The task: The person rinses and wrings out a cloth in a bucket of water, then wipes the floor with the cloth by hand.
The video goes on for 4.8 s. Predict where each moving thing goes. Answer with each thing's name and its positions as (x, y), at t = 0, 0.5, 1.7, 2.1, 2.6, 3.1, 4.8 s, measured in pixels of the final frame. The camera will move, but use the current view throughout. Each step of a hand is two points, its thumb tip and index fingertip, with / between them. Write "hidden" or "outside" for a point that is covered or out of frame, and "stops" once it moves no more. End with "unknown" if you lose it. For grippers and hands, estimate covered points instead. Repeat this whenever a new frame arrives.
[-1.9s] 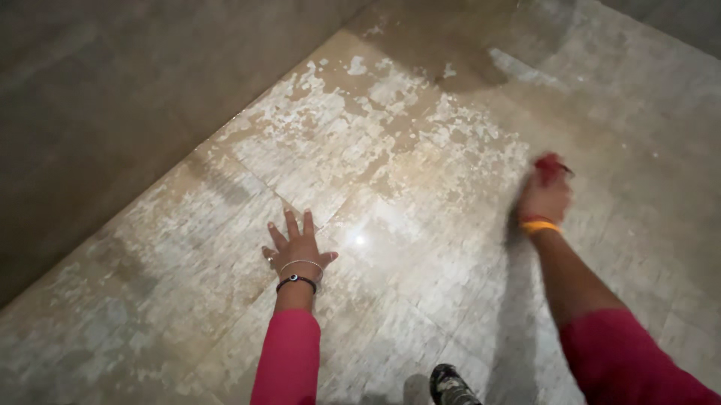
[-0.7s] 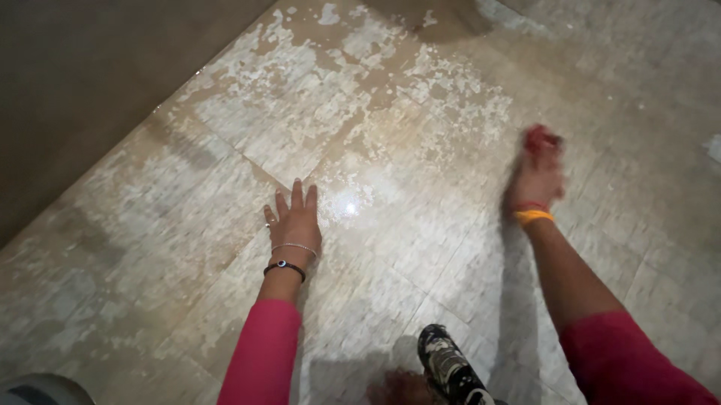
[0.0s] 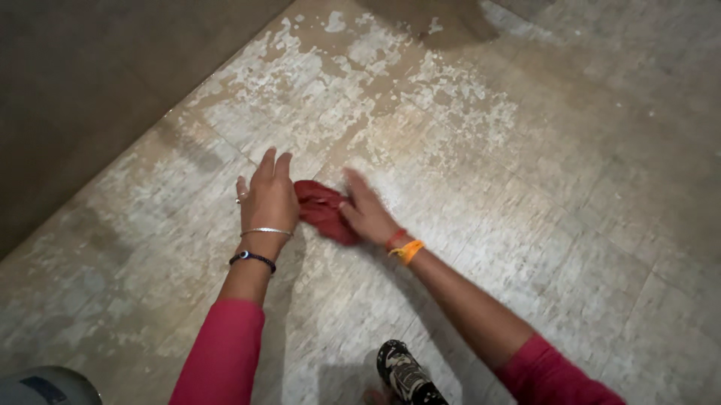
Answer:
red cloth: (323, 209) hidden (330, 126) (320, 117) (635, 150) (418, 40) (299, 138)
left hand: (286, 185)/(287, 156) (308, 204)/(309, 174) (344, 226)/(309, 164) (344, 225)/(310, 163) (344, 222)/(308, 162) (341, 220)/(305, 160) (306, 171)/(275, 151)
right hand: (340, 206)/(344, 168) (317, 242)/(313, 237) (323, 149)/(312, 126) (339, 139)/(312, 121) (633, 149)/(639, 146) (411, 65)/(415, 49) (314, 164)/(314, 159)

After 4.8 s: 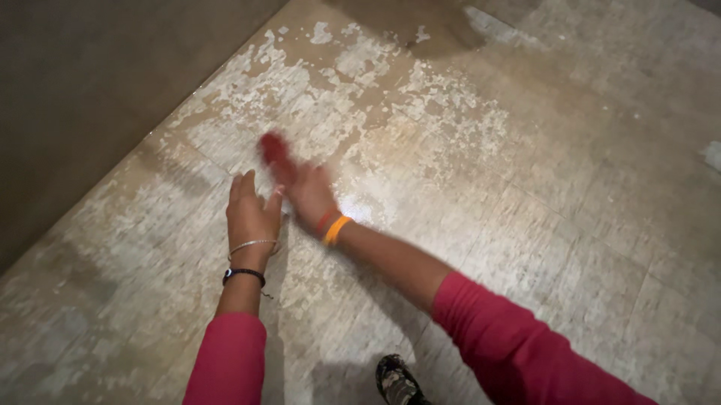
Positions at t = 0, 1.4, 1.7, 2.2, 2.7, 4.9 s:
red cloth: (276, 155) (345, 151) (275, 207) (668, 212) (584, 227) (522, 83)
left hand: (282, 190)/(251, 171) (339, 172)/(330, 153) (323, 178)/(313, 163) (483, 148)/(490, 123) (466, 187)/(482, 159) (367, 173)/(370, 153)
right hand: (292, 181)/(292, 175) (358, 171)/(353, 174) (316, 220)/(310, 206) (657, 211)/(657, 214) (569, 233)/(594, 226) (512, 87)/(523, 70)

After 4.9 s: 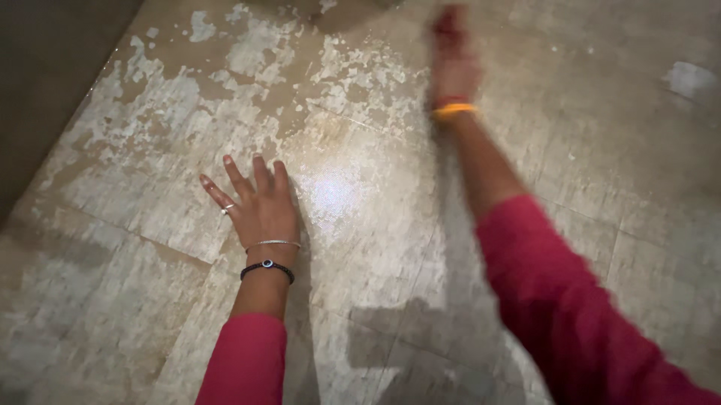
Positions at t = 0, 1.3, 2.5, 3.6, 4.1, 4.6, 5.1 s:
red cloth: (449, 27) (183, 258) (140, 268) (114, 57) (92, 78) (529, 70) (64, 282)
left hand: (275, 190)/(275, 162) (220, 201)/(212, 174) (196, 189)/(172, 167) (246, 222)/(196, 168) (223, 216)/(189, 169) (238, 240)/(194, 187) (89, 312)/(62, 279)
right hand: (437, 34)/(448, 9) (232, 276)/(209, 259) (187, 269)/(170, 250) (126, 80)/(127, 53) (124, 105)/(111, 103) (501, 73)/(532, 80) (76, 305)/(67, 266)

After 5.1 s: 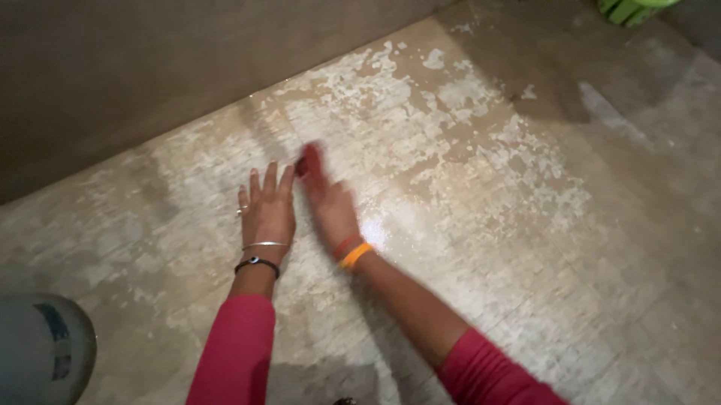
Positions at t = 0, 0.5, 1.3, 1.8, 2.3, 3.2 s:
red cloth: (311, 166) (364, 179) (391, 221) (311, 192) (644, 244) (275, 166)
left hand: (286, 196)/(291, 165) (296, 208)/(311, 177) (300, 233)/(305, 202) (333, 224)/(327, 190) (380, 222)/(376, 190) (351, 196)/(330, 170)
right hand: (310, 184)/(315, 159) (371, 209)/(363, 192) (383, 231)/(401, 209) (324, 224)/(321, 201) (619, 234)/(625, 238) (299, 194)/(296, 174)

